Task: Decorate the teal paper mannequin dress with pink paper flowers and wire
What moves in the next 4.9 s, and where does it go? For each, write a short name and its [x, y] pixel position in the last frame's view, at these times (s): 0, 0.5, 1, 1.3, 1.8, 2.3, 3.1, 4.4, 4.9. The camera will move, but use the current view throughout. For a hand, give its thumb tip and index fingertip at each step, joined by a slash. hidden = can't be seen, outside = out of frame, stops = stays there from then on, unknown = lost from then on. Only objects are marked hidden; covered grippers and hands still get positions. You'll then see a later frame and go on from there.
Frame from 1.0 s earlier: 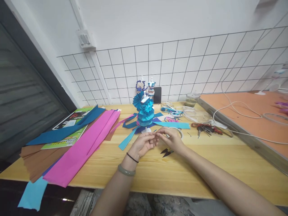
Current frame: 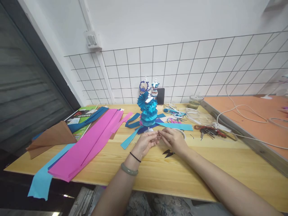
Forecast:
short piece of white tape: [158, 134] [158, 134] [159, 134] [158, 134] [158, 133] [150, 129] [148, 128] [150, 130] [150, 131]
left hand: [158, 136]/[160, 133] [159, 139]/[161, 134] [159, 139]/[162, 135] [160, 139]/[163, 135] [157, 135]/[157, 134] [148, 129]/[147, 129] stops
right hand: [162, 137]/[157, 132] [162, 135]/[158, 133] [161, 135]/[159, 135] [161, 134]/[159, 136] [159, 131]/[159, 134] [152, 128]/[151, 130] [151, 129]/[148, 127] [153, 132]/[148, 127] [154, 132]/[148, 126]

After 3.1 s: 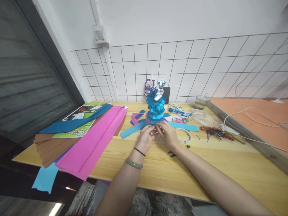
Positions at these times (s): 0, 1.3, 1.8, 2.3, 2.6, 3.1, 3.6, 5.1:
short piece of white tape: [155, 127] [156, 128] [157, 129] [157, 129] [158, 129] [155, 131] [157, 132] hidden
left hand: [155, 127]/[154, 128] [155, 127]/[154, 127] [156, 127]/[154, 127] [155, 127]/[154, 127] [155, 127]/[154, 127] [153, 128]/[153, 126] [151, 129]/[151, 127] [151, 127]/[148, 121]
right hand: [158, 127]/[154, 126] [160, 131]/[155, 125] [160, 130]/[155, 124] [161, 128]/[157, 124] [161, 129]/[157, 124] [160, 133]/[156, 130] [160, 132]/[156, 131] [160, 128]/[163, 126]

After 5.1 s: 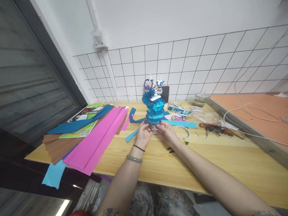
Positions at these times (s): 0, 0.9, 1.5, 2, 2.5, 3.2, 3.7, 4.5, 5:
small pink paper flower: hidden hidden hidden hidden hidden [128, 113] [147, 131] [151, 129] [150, 127]
left hand: [149, 125]/[147, 120] [147, 125]/[146, 120] [145, 119]/[145, 118] [140, 119]/[142, 121] [134, 113]/[133, 109] [131, 111]/[128, 106] [145, 131]/[143, 124] [149, 128]/[148, 123] [150, 124]/[148, 119]
right hand: [158, 125]/[161, 124] [159, 124]/[162, 125] [157, 126]/[159, 128] [157, 126]/[158, 129] [143, 149]/[147, 153] [145, 147]/[147, 151] [151, 137]/[150, 131] [155, 132]/[152, 131] [152, 128]/[151, 128]

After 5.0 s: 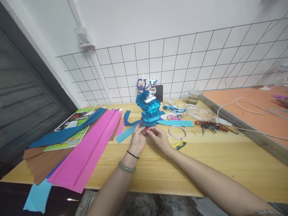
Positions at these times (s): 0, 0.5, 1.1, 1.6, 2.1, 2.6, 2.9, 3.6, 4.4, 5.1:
right hand: [148, 132]/[147, 131] [148, 129]/[148, 130] [148, 128]/[148, 129] [149, 128]/[149, 129] [148, 128]/[150, 129] [148, 129]/[151, 129] [148, 130]/[151, 129] [149, 129]/[153, 130] [152, 129]/[153, 128] [159, 125]/[161, 123]

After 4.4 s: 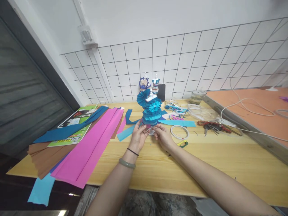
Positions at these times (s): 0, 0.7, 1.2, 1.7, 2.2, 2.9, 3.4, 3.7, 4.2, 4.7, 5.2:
small pink paper flower: [148, 127] [147, 127] [146, 127] [147, 127] [145, 126] [145, 126] [144, 125] [145, 126] [142, 124] stops
small teal paper piece: hidden hidden hidden hidden hidden hidden hidden hidden hidden [150, 90] [169, 107]
left hand: [146, 126]/[142, 119] [145, 128]/[140, 120] [141, 128]/[138, 121] [141, 129]/[138, 122] [145, 128]/[140, 122] [146, 126]/[142, 121] [142, 126]/[141, 124] [147, 131]/[144, 125] [151, 129]/[150, 128] [152, 128]/[151, 128] [156, 131]/[155, 131]
right hand: [154, 128]/[155, 127] [161, 124]/[163, 122] [171, 94]/[172, 92] [151, 90]/[150, 93] [150, 90]/[151, 93] [150, 91]/[151, 94] [150, 91]/[150, 93] [150, 90]/[150, 93] [147, 90]/[148, 91] [149, 92]/[148, 89] [173, 109]/[171, 106]

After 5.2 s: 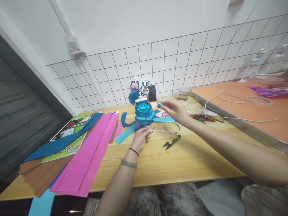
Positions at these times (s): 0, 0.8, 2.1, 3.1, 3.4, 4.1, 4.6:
white tape strip: [158, 130] [158, 130] [161, 138] [159, 142] [160, 141] [162, 142] [163, 140]
left hand: [151, 129]/[151, 130] [148, 129]/[149, 136] [158, 135]/[157, 136] [161, 137]/[160, 137] [163, 141]/[162, 141] [166, 142]/[164, 141] [167, 143]/[164, 140]
right hand: [163, 107]/[161, 104] [171, 134]/[169, 136] [166, 134]/[164, 135] [165, 136]/[160, 130] [164, 138]/[159, 133] [163, 137]/[163, 138] [164, 132]/[165, 135]

